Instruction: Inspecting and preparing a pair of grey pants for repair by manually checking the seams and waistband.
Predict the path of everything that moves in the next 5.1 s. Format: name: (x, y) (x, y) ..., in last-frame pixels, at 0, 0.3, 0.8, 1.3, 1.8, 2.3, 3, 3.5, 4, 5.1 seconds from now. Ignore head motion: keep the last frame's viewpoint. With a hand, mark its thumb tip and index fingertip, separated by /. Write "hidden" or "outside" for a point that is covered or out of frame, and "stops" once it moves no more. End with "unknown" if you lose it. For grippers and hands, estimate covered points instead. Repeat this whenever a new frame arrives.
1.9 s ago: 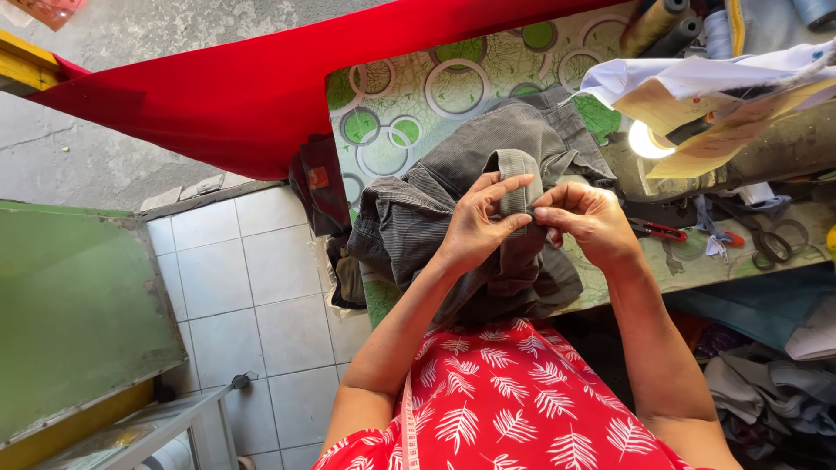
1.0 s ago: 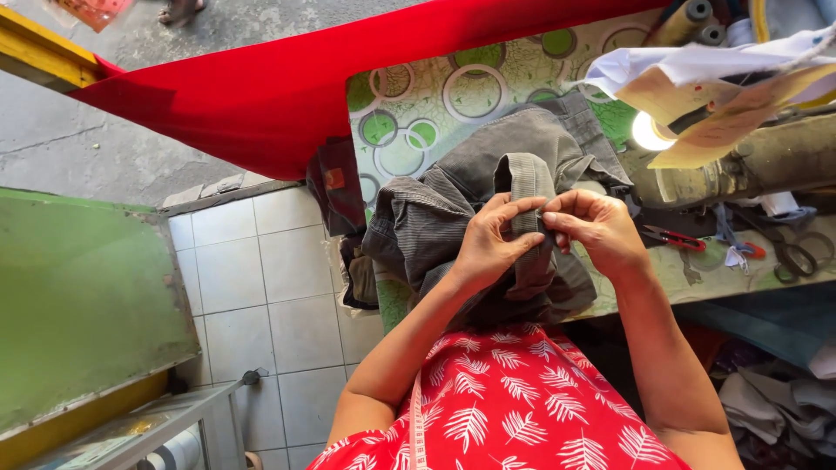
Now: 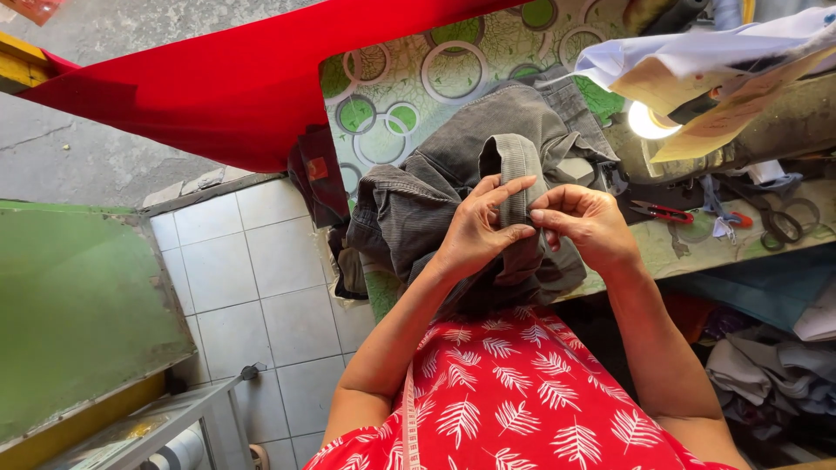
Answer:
left hand: (534, 233)/(530, 179) (535, 233)/(531, 181) (532, 250)/(528, 206) (531, 248)/(530, 199) (533, 249)/(530, 198) (535, 249)/(532, 199) (532, 248)/(530, 198) (531, 249)/(529, 196) (532, 249)/(515, 194) (530, 236)/(528, 184)
right hand: (534, 217)/(537, 210) (537, 227)/(541, 219) (536, 225)/(540, 218) (534, 224)/(539, 217) (537, 226)/(542, 219) (537, 229)/(541, 221) (539, 240)/(542, 233) (536, 240)/(539, 232) (531, 235)/(535, 227) (532, 210)/(536, 202)

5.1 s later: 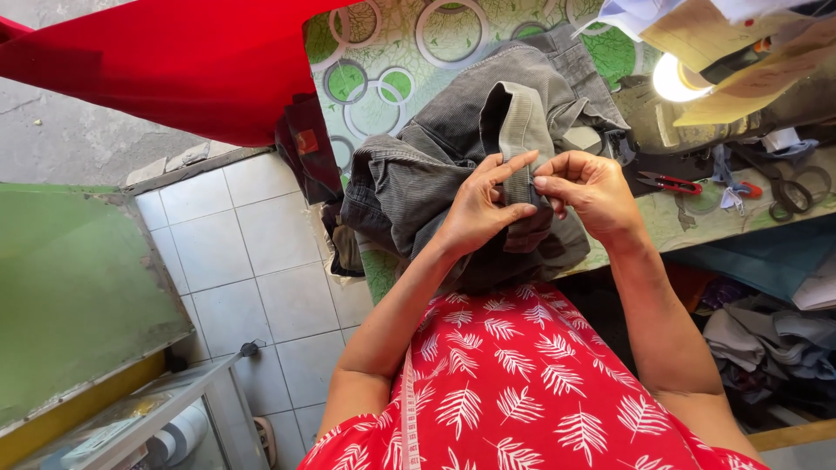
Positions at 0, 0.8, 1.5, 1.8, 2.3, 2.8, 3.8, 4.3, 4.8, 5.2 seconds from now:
grey pants: (477, 162) (480, 162) (485, 163) (485, 162) (485, 161) (486, 162) (500, 159) (500, 162) stops
left hand: (534, 210)/(532, 154) (534, 217)/(534, 159) (530, 216)/(527, 172) (533, 224)/(533, 181) (534, 222)/(534, 175) (536, 223)/(537, 176) (533, 194)/(533, 202) (534, 203)/(533, 208) (537, 215)/(526, 219) (523, 214)/(523, 217)
right hand: (536, 183)/(540, 174) (539, 203)/(544, 194) (536, 208)/(539, 200) (539, 207)/(543, 201) (545, 212)/(549, 205) (558, 222)/(560, 211) (531, 208)/(539, 208) (545, 208)/(547, 209) (541, 206)/(547, 207) (575, 217)/(567, 205)

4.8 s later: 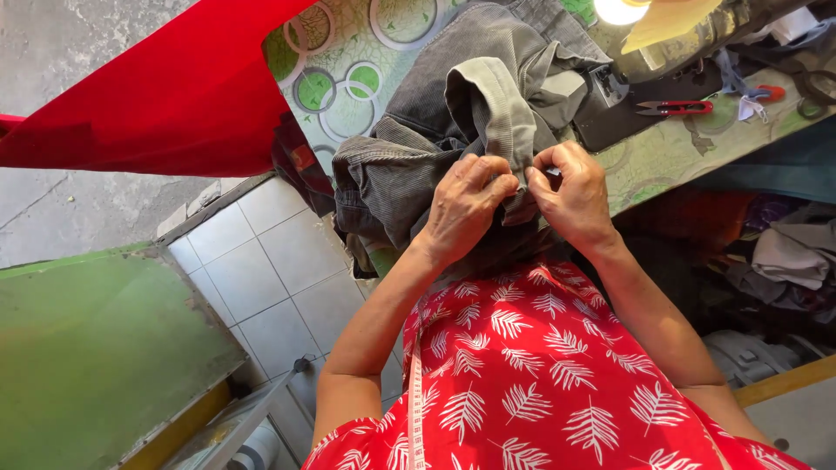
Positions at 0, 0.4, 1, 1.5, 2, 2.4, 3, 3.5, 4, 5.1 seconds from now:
left hand: (517, 180)/(509, 186) (505, 182)/(506, 185) (478, 177)/(495, 180) (475, 174)/(498, 178) (480, 176)/(496, 182) (483, 181)/(493, 182) (494, 183)/(475, 195) (491, 181)/(490, 188) (497, 179)/(494, 187) (503, 178)/(505, 183)
right hand: (529, 168)/(535, 167) (563, 172)/(551, 162) (514, 183)/(516, 175) (517, 184)/(515, 177) (514, 189)/(512, 182) (538, 174)/(532, 170) (505, 179)/(511, 182) (510, 161)/(519, 163) (539, 185)/(540, 171) (522, 186)/(522, 183)

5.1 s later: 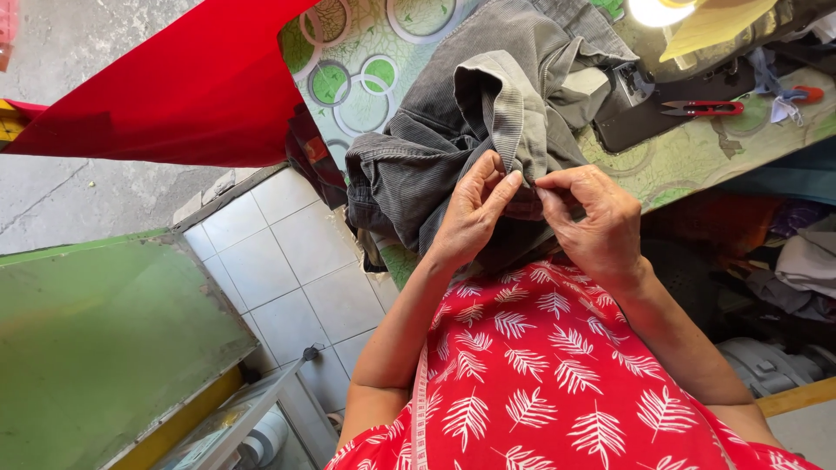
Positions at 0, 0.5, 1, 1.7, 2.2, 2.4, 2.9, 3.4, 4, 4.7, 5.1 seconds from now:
left hand: (522, 178)/(524, 183) (519, 177)/(524, 180) (517, 175)/(522, 171) (501, 128)/(500, 136) (502, 143)/(497, 139) (500, 142)/(502, 133) (528, 142)/(530, 125) (532, 147)/(534, 136) (537, 153)/(540, 141) (527, 145)/(533, 124) (522, 146)/(529, 123)
right hand: (542, 187)/(542, 183) (544, 196)/(543, 192) (545, 197)/(542, 191) (532, 138)/(533, 139) (528, 126)/(534, 130) (527, 121)/(533, 124) (570, 147)/(575, 128) (552, 153)/(550, 150) (549, 161)/(542, 158) (550, 165)/(547, 161) (550, 169)/(546, 164)

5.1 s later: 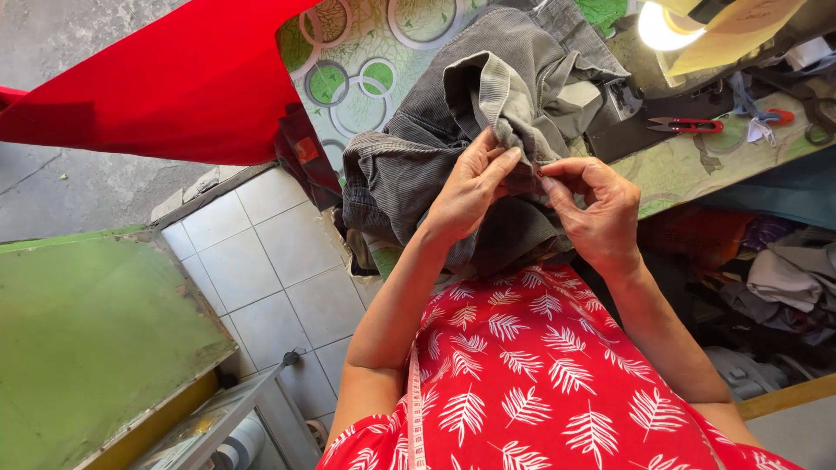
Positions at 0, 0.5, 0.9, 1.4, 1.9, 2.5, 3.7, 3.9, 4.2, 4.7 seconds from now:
left hand: (523, 154)/(529, 131) (513, 160)/(519, 134) (514, 151)/(523, 139) (507, 163)/(498, 169) (509, 166)/(503, 160) (531, 155)/(531, 154) (557, 153)/(533, 116) (501, 117)/(491, 101) (467, 97)/(466, 79) (477, 113)/(472, 109)
right hand: (549, 177)/(546, 171) (542, 183)/(540, 176) (574, 155)/(567, 152) (546, 154)/(551, 165) (531, 156)/(540, 162) (548, 139)/(550, 133) (583, 149)/(583, 134) (578, 125)/(571, 119) (524, 166)/(526, 160) (510, 218)/(510, 213)

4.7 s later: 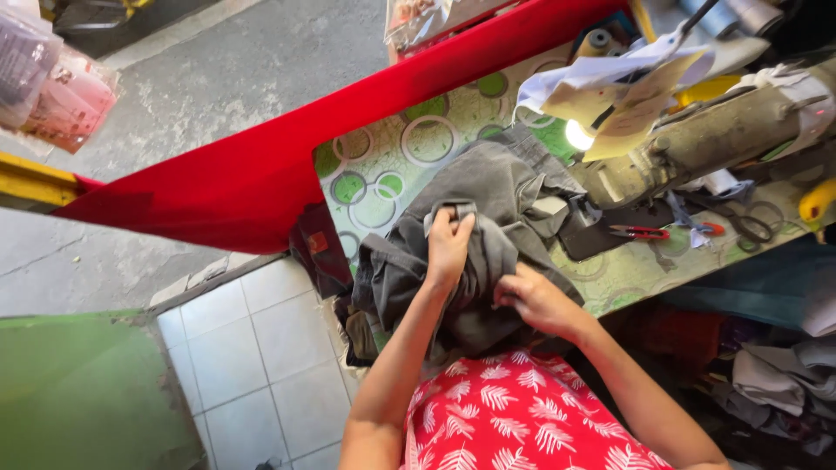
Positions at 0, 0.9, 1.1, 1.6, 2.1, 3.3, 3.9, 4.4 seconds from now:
left hand: (469, 215)/(465, 211) (495, 233)/(495, 229) (497, 233)/(498, 230) (488, 231)/(494, 232) (494, 235)/(499, 239) (496, 253)/(498, 233) (500, 256)/(498, 230) (502, 257)/(497, 230)
right hand: (498, 299)/(498, 295) (513, 240)/(512, 241) (512, 235)/(513, 235) (506, 235)/(505, 231) (505, 238)/(503, 234) (505, 245)/(502, 237) (506, 249)/(507, 241) (508, 250)/(510, 244)

